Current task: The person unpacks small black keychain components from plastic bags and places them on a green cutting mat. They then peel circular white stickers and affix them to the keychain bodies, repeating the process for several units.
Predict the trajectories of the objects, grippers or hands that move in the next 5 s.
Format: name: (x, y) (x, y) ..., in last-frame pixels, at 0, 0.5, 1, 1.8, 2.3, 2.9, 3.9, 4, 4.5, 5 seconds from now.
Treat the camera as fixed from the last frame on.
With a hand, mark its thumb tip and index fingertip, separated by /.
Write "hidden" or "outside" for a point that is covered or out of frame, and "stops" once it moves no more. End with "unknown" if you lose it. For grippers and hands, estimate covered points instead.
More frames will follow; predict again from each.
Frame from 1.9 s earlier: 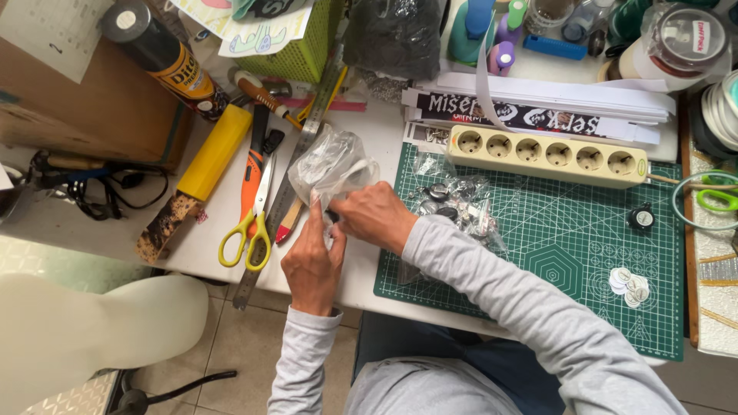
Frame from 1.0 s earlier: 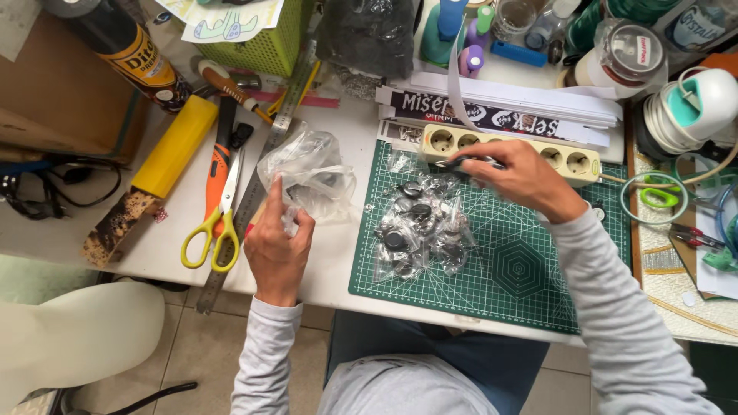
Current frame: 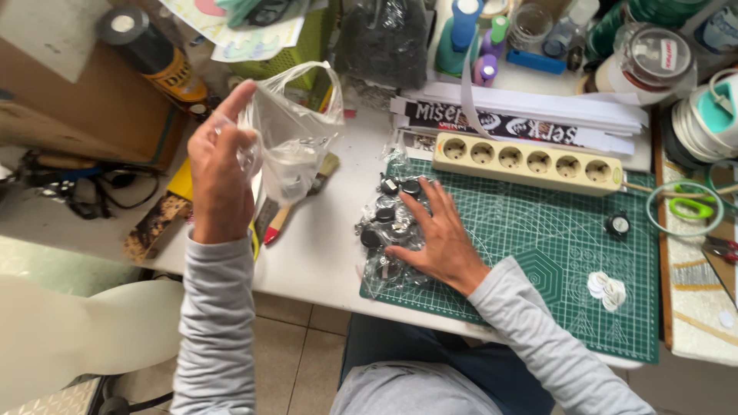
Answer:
translucent white plastic bag: (288, 138) (195, 102) (219, 230) (594, 254) (564, 237) (506, 238) (517, 250) (520, 250) (506, 258) (506, 257)
pile of wrapped black keychain reels: (392, 231) (343, 221) (371, 214) stops
small clear plastic wrapper: hidden hidden hidden hidden hidden (320, 140) (394, 238) (407, 251) (439, 289) (473, 332)
round black keychain reel: (411, 188) (367, 178) (371, 176) (379, 175) stops
left hand: (245, 133)/(246, 86) (93, 81)/(97, 4) (180, 253)/(194, 166) (358, 161)/(339, 143) (323, 131)/(310, 119) (306, 125)/(314, 123) (378, 199)/(395, 221) (387, 200)/(407, 230) (493, 305)/(495, 308) (501, 296)/(514, 326)
right hand: (389, 253)/(404, 193) (341, 234)/(357, 183) (347, 272)/(334, 181) (516, 273)/(511, 274) (548, 269)/(537, 260) (527, 224)/(520, 219) (546, 265)/(560, 214) (564, 276)/(597, 213) (523, 303)/(533, 274) (539, 283)/(537, 269)

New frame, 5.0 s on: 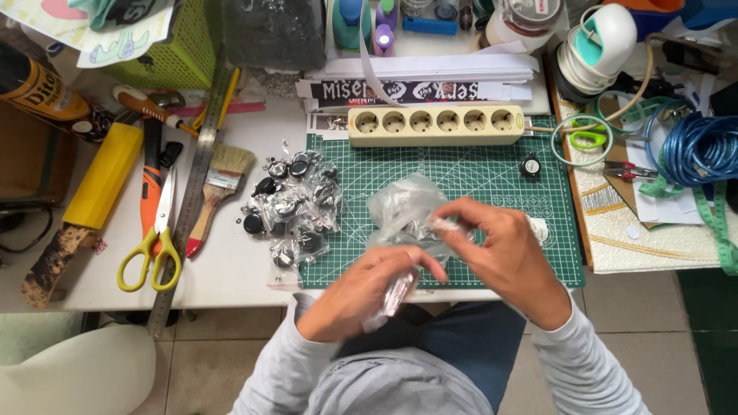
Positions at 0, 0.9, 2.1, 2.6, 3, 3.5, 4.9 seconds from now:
translucent white plastic bag: (409, 214) (408, 211) (396, 219) (459, 201) (508, 262) (447, 259) (633, 42)
left hand: (413, 253)/(432, 280) (386, 192)/(391, 169) (394, 213)/(396, 180) (425, 222)/(433, 198) (439, 239)/(448, 217) (440, 252)/(451, 231) (406, 299)/(395, 263)
right hand: (443, 232)/(440, 220) (428, 255)/(422, 197) (391, 240)/(386, 193) (512, 157)/(489, 166) (518, 295)/(487, 275) (479, 308)/(466, 265) (677, 33)/(642, 29)

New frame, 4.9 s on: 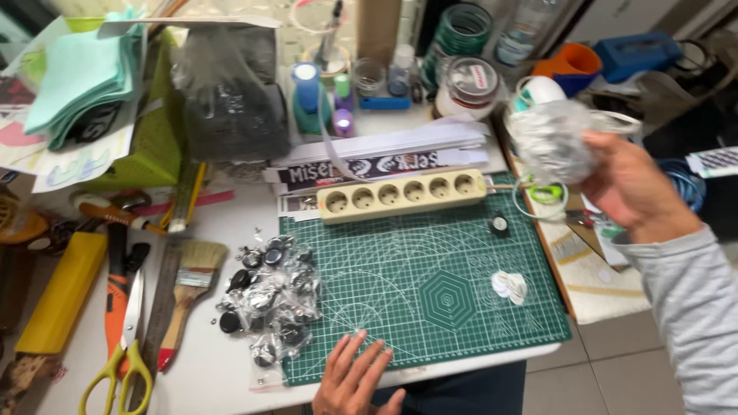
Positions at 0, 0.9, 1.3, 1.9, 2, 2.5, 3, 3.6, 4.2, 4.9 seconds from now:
translucent white plastic bag: (553, 141) (379, 116) (386, 146) stops
round black keychain reel: (273, 256) (273, 256) (273, 256) (273, 256) (273, 256) (273, 256) (273, 256) (273, 256) (273, 256) (271, 275)
round white sticker: hidden hidden hidden hidden hidden (511, 290) (520, 287) (519, 289) (475, 311) (478, 321)
left hand: (401, 387)/(384, 350) (398, 392)/(385, 362) (398, 393)/(382, 359) (380, 371)/(379, 356) (380, 371)/(379, 357) (392, 372)/(391, 357) (409, 370)/(409, 354) (420, 374)/(418, 356) (373, 334)/(361, 310) (287, 272)/(264, 265)
right hand: (585, 130)/(558, 123) (399, 135)/(387, 100) unknown

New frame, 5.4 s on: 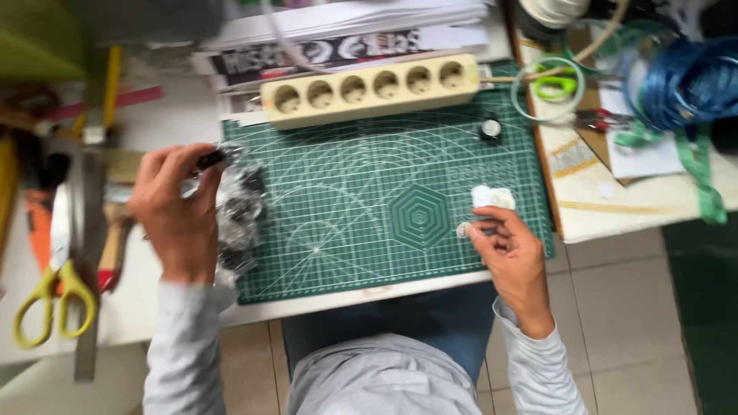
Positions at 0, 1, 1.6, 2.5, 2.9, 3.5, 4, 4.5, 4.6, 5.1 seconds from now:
round black keychain reel: (210, 160) (369, 207) (366, 212) stops
round white sticker: (465, 231) hidden (507, 328) (421, 238) (400, 246) (401, 248) stops
left hand: (224, 169)/(212, 152) (376, 209)/(365, 188) (428, 259)/(417, 220) (402, 256)/(403, 238) (392, 254)/(396, 233) (394, 258)/(395, 235) (391, 258)/(398, 247) (391, 262)/(393, 249) stops
right hand: (471, 234)/(476, 213) (460, 209)/(452, 189) (504, 316)/(501, 325) (431, 240)/(428, 226) (413, 244)/(406, 235) (415, 249)/(409, 236) (408, 253)/(408, 243) (409, 259)/(410, 244) stops

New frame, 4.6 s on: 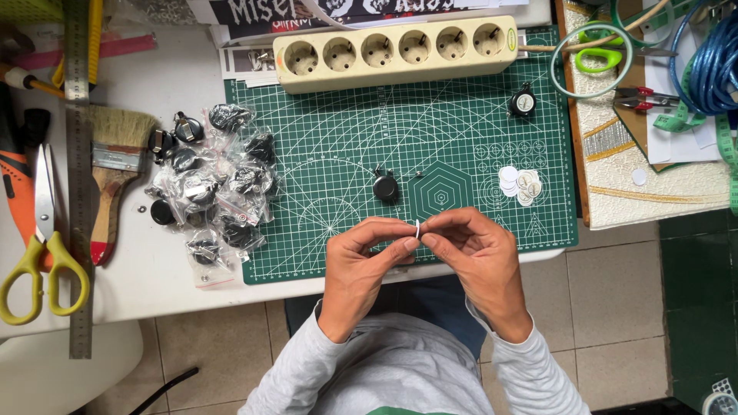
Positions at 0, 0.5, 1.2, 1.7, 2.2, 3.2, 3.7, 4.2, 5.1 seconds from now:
right hand: (429, 239)/(431, 222) (428, 242)/(427, 226) (424, 246)/(418, 232) (426, 247)/(419, 233) (426, 250)/(420, 236) (425, 249)/(423, 234) (428, 248)/(431, 228) stops

